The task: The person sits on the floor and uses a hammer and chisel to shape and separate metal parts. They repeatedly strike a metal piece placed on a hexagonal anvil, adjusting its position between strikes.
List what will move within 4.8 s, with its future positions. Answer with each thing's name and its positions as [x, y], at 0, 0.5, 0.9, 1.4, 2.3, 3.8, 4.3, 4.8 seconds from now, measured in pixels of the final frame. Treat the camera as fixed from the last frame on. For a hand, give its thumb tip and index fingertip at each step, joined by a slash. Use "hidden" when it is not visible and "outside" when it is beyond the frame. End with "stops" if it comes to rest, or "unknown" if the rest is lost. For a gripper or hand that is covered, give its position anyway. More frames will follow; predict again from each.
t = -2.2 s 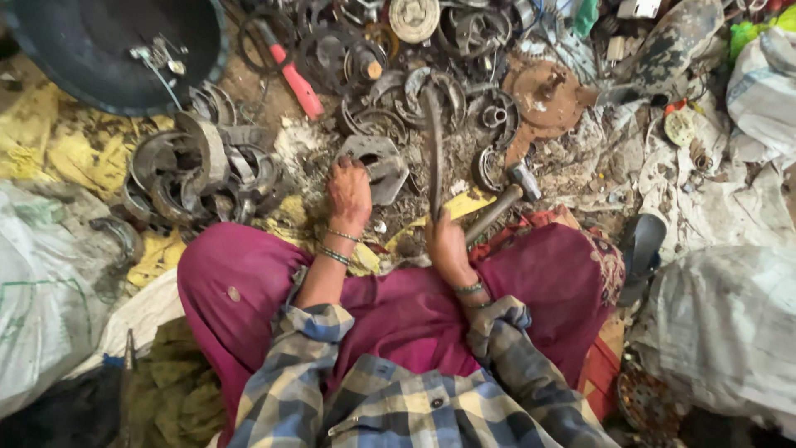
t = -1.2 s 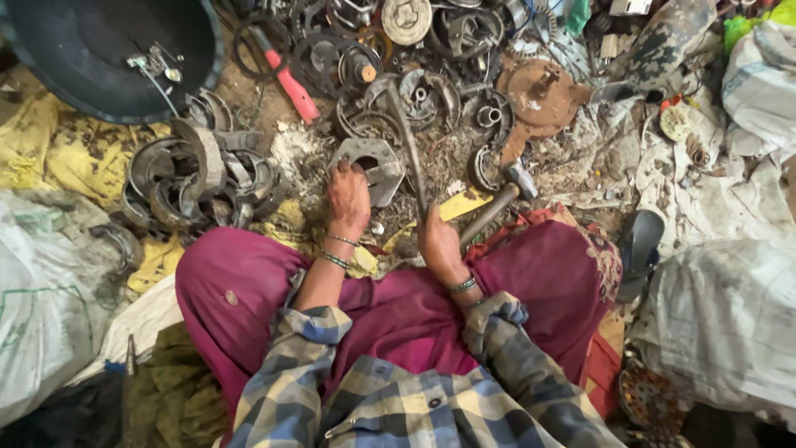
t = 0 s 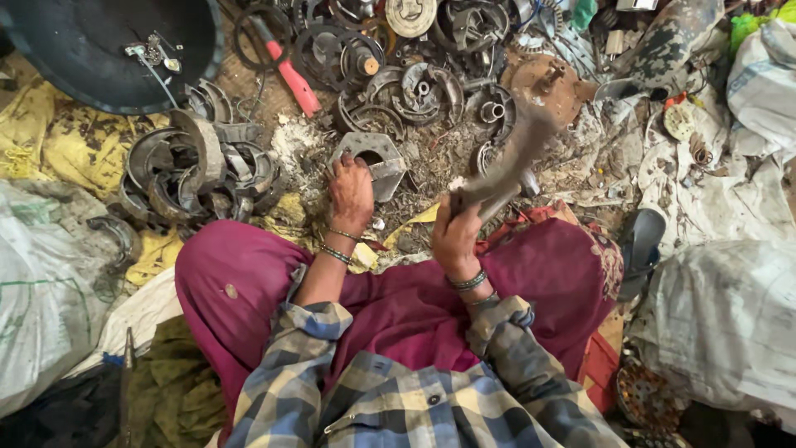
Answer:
curved metal chopping blade: [505, 169] [506, 169] [449, 133] [430, 126] [418, 156] [401, 173] [404, 160] [412, 164]
right hand: [445, 205]/[455, 200] [442, 201]/[450, 201] [431, 202]/[440, 197] [422, 202]/[433, 193] [419, 219]/[431, 208] [416, 217]/[423, 214] [417, 218]/[424, 212] [417, 210]/[431, 207]

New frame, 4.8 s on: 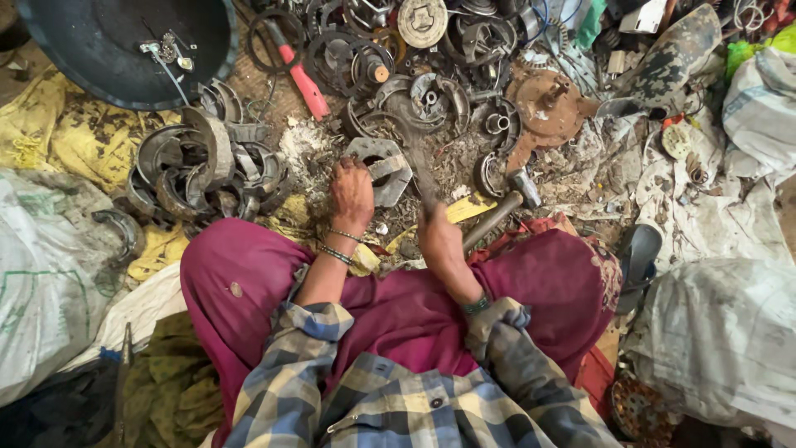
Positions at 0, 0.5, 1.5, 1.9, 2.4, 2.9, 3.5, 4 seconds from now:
curved metal chopping blade: [420, 172] [439, 171] [449, 174] [456, 147] [420, 173] stops
curved metal brake shoe: [379, 168] [383, 171] [386, 169] [385, 169] [383, 167] [373, 162] [344, 144] [345, 150]
left hand: [358, 175]/[357, 169] [363, 177]/[359, 168] [368, 174]/[365, 168] [364, 176]/[361, 169] [358, 178]/[360, 172] [384, 172]/[366, 154] [336, 133]/[333, 144] [332, 137]/[324, 156]
right hand: [424, 217]/[437, 215] [428, 214]/[437, 209] [432, 213]/[441, 206] [438, 213]/[449, 205] [426, 231]/[437, 225] [422, 234]/[433, 227] [420, 240]/[433, 231] [424, 239]/[435, 223]

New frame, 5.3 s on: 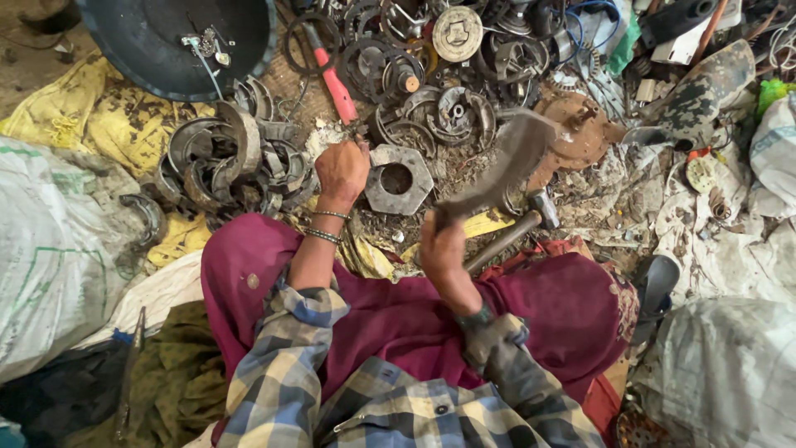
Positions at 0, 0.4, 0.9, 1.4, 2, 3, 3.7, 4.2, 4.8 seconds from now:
curved metal chopping blade: [500, 177] [460, 136] [435, 111] [407, 113] [438, 108] [425, 151] [513, 155] [484, 150] [508, 149]
left hand: [364, 138]/[354, 159] [364, 136]/[355, 156] [365, 137]/[356, 157] [363, 136]/[358, 155] [363, 137]/[356, 158] [348, 131]/[341, 149] [347, 129]/[342, 150] stops
right hand: [428, 215]/[429, 218] [427, 217]/[438, 207] [416, 199]/[427, 195] [405, 198]/[419, 182] [419, 196]/[431, 190] [417, 233]/[431, 223] [439, 218]/[442, 217] [429, 225]/[439, 220] [435, 216]/[442, 214]

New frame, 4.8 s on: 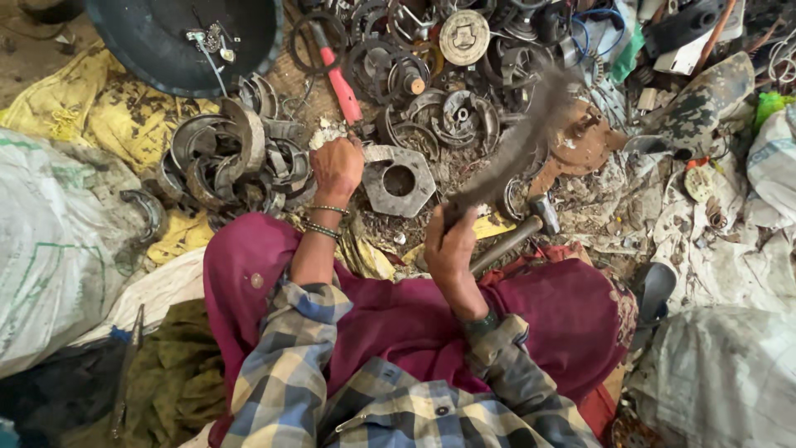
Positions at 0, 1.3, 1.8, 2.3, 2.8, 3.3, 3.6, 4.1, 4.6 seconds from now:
curved metal chopping blade: [512, 152] [401, 169] [398, 165] [390, 161] [444, 168] [477, 165] [487, 170] [456, 160] [443, 160]
curved metal brake shoe: [369, 153] [367, 152] [365, 153] [364, 155] [378, 151] [413, 173] stops
left hand: [355, 134]/[350, 154] [353, 130]/[348, 152] [354, 132]/[347, 152] [356, 133]/[348, 154] [371, 133]/[358, 160] [405, 152]/[387, 178] [412, 159]/[394, 178] [412, 156]/[396, 178] [408, 153]/[390, 176]
right hand: [438, 217]/[445, 215] [401, 229]/[410, 217] [404, 223]/[412, 218] [396, 226]/[406, 216] [438, 237]/[448, 226] [452, 240]/[461, 226] [457, 237]/[470, 220] [447, 225]/[457, 215] [441, 217]/[450, 214]

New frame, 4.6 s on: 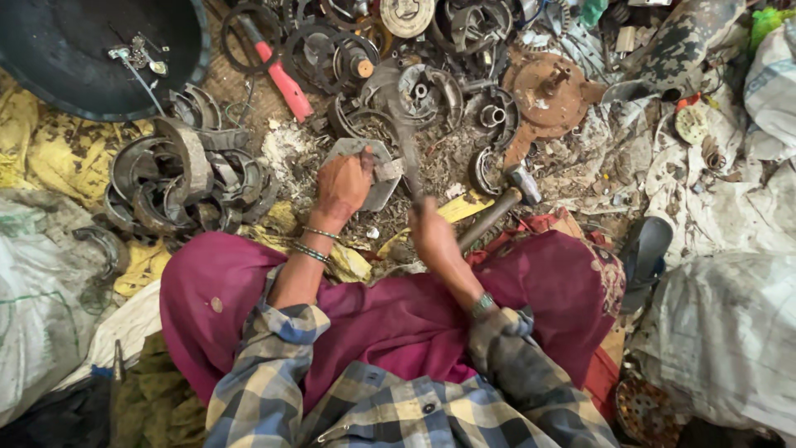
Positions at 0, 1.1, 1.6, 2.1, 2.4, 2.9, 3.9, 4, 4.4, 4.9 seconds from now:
curved metal chopping blade: [408, 152] [427, 131] [437, 126] [442, 121] [390, 133] [411, 150] [430, 149] [463, 162] [416, 155] [445, 156]
curved metal brake shoe: [381, 172] [380, 175] [376, 176] [375, 169] [370, 172] [373, 171] [348, 150] stops
left hand: [369, 151]/[358, 176] [368, 152]/[355, 178] [365, 153]/[356, 174] [362, 150]/[349, 173] [361, 149]/[354, 176] [363, 150]/[353, 169] [331, 131]/[328, 154] stops
right hand: [415, 211]/[424, 206] [419, 203]/[431, 194] [425, 200]/[438, 194] [429, 204]/[442, 198] [402, 204]/[415, 199] [418, 212]/[427, 190] [417, 228]/[425, 219] [420, 229]/[432, 224] [410, 233]/[421, 223] [417, 232]/[429, 225]

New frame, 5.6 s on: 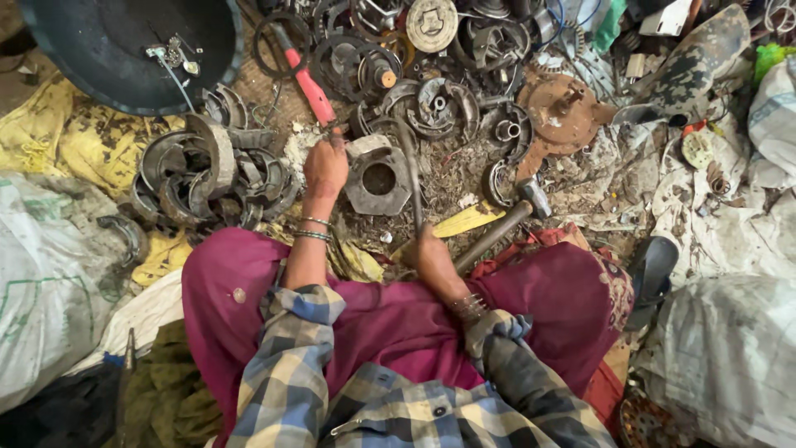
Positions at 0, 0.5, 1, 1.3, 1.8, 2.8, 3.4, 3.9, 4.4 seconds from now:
curved metal chopping blade: [413, 177] [413, 171] [412, 174] [457, 180] [414, 181] [420, 169] [446, 152] [450, 145] [441, 150]
right hand: [407, 240]/[420, 231] [409, 233]/[420, 221] [411, 235]/[423, 221] [424, 220]/[433, 212] [419, 224]/[429, 218] [423, 223]/[431, 219] [431, 222]/[442, 215] [435, 222]/[449, 213] [427, 221]/[436, 215]

